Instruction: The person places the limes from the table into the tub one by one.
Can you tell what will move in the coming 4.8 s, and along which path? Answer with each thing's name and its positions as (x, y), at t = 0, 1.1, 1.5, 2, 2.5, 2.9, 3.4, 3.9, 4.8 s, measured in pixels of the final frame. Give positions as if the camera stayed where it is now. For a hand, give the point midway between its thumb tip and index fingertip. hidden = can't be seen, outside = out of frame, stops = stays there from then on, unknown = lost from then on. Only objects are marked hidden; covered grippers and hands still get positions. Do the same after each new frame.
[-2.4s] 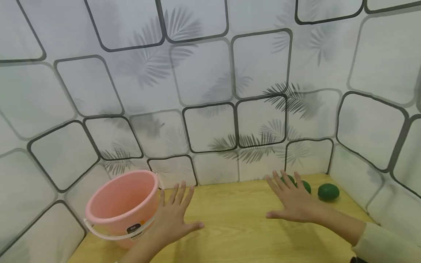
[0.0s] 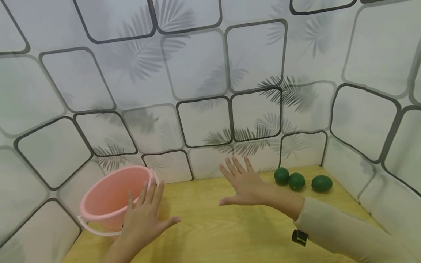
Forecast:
left hand: (172, 198) (157, 205) (152, 206) (140, 206) (132, 209) (121, 215) (109, 218) (104, 217) (105, 221)
right hand: (219, 182) (198, 189) (188, 190) (180, 192) unknown

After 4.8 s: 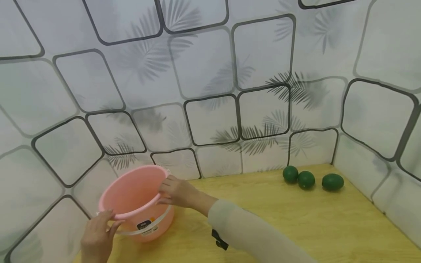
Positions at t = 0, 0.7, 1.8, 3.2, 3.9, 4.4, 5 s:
pink plastic bucket: (137, 203) (148, 202) (162, 200) (180, 197) (186, 197) (191, 197) (197, 199)
left hand: (117, 217) (129, 218) (142, 215) (164, 210) (171, 210) (177, 210) (183, 214)
right hand: (158, 198) (169, 200) (181, 199) (202, 196) (209, 197) (215, 198) (222, 201)

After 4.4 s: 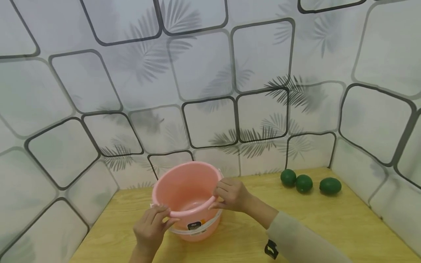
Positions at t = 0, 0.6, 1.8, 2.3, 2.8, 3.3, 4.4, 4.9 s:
pink plastic bucket: (188, 201) (195, 203) (208, 204) (213, 204) (217, 204) (223, 206) (235, 209) (242, 211)
left hand: (173, 214) (180, 218) (193, 220) (199, 220) (202, 221) (207, 222) (217, 224) (224, 227)
right hand: (212, 202) (220, 205) (233, 206) (239, 208) (244, 208) (250, 212) (263, 220) (270, 222)

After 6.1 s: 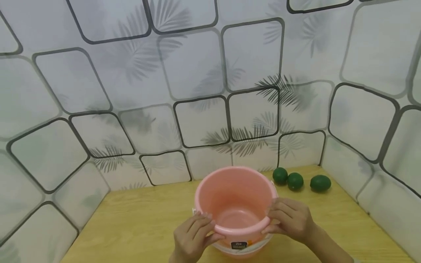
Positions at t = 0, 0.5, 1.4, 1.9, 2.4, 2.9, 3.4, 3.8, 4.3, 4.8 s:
right hand: (265, 223) (266, 225) (265, 224) (265, 224) (268, 224) (272, 216) (278, 212) (279, 208) (279, 205) (281, 202)

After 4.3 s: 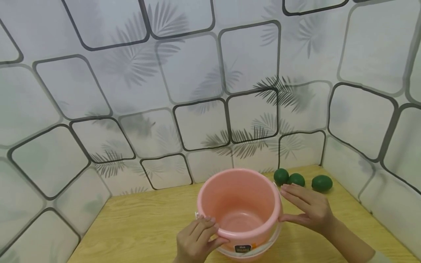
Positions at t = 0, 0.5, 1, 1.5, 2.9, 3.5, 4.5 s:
right hand: (280, 206) (282, 203) (285, 201) (288, 197) (296, 180) (299, 175) (309, 166)

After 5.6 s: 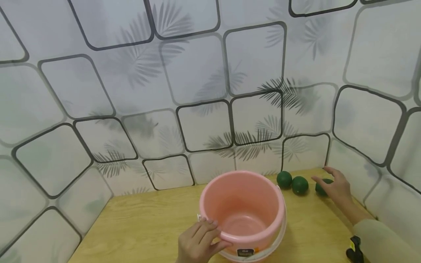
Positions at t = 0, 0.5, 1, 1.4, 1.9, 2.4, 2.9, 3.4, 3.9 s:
right hand: (318, 172) (317, 175) (317, 179) (320, 181) (319, 184) stops

